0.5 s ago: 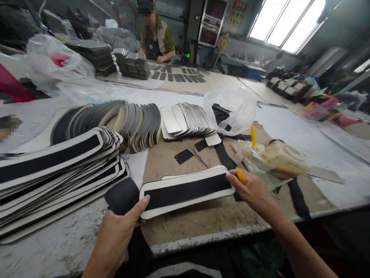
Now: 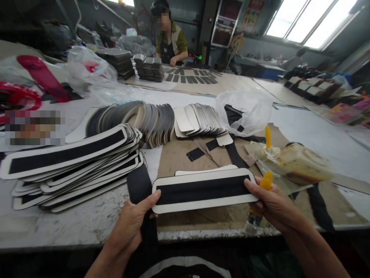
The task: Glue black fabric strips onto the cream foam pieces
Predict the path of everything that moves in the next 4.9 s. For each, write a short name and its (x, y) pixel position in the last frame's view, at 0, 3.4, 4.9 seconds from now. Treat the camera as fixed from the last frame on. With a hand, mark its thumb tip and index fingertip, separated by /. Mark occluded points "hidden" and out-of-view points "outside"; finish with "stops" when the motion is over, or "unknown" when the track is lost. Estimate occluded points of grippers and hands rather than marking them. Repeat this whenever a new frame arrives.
yellow-handled glue brush: (261, 199) (238, 171) (220, 179)
bunch of black fabric strips: (140, 187) (163, 178) (160, 182)
cream foam piece: (205, 191) (91, 146) (91, 146)
black fabric strip: (205, 190) (91, 146) (91, 146)
left hand: (163, 191)/(158, 187) (181, 183)/(174, 200) (180, 184)/(178, 194)
right hand: (242, 181)/(249, 192) (239, 162)/(235, 165) (218, 174)/(216, 177)

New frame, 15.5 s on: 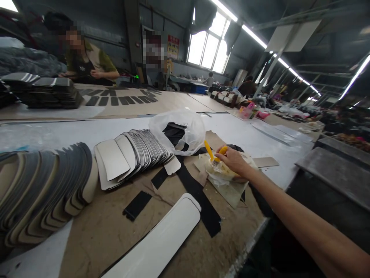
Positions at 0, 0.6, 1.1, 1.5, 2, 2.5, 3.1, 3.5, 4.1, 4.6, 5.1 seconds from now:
yellow-handled glue brush: (220, 154) (197, 197) (155, 273) (192, 238) outside (175, 259) (203, 243) outside hidden outside outside
cream foam piece: (156, 246) (155, 254) (154, 255) (149, 265) (150, 261) (144, 268) (144, 269) (139, 272) outside outside outside

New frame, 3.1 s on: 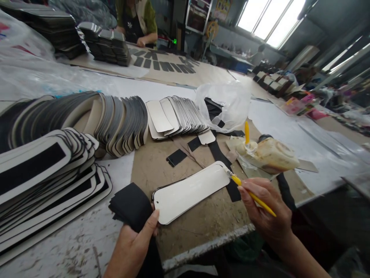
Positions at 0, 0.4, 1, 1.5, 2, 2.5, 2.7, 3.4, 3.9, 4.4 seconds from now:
yellow-handled glue brush: (247, 192) (229, 212) (171, 254) (243, 218) (215, 223) (173, 196) (174, 191) (172, 193) (170, 195) (167, 196)
bunch of black fabric strips: (134, 208) (130, 210) (125, 255) (129, 263) (125, 208) (126, 205) (127, 205) (129, 202) (132, 200) (134, 201)
cream foam piece: (192, 192) (191, 192) (192, 215) (192, 215) (189, 198) (182, 186) (179, 184) (186, 184) (196, 190) (201, 193)
black fabric strip: hidden hidden hidden (233, 214) (202, 227) (179, 214) (180, 206) (182, 207) (186, 208) (186, 210)
left hand: (159, 210)/(154, 222) (155, 207)/(155, 220) (155, 267)/outside (158, 273)/outside (156, 208)/(154, 208) (152, 207)/(154, 212) (151, 207)/(152, 213) (161, 201)/(160, 202) (161, 201)/(164, 197) (161, 203)/(163, 191)
right hand: (243, 192)/(241, 187) (234, 211)/(230, 211) (127, 257)/(155, 248) (232, 194)/(228, 195) (203, 229)/(204, 239) (163, 200)/(170, 205) (166, 192)/(171, 197) (169, 194)/(172, 197) (170, 195)/(172, 197) (168, 198)/(170, 196)

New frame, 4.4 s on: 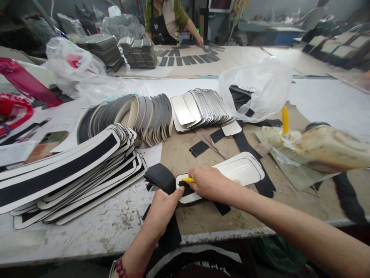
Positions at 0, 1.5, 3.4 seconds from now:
yellow-handled glue brush: (190, 181) (264, 175) (263, 189)
bunch of black fabric strips: (162, 180) (153, 187) (136, 195)
cream foam piece: (219, 177) (210, 183) (200, 187)
black fabric strip: (207, 195) (205, 186) (204, 185)
left hand: (184, 184)/(186, 175) (177, 189)/(164, 172) (155, 191)/(153, 198)
right hand: (190, 182)/(192, 181) (238, 175)/(245, 176) (239, 172)/(248, 184)

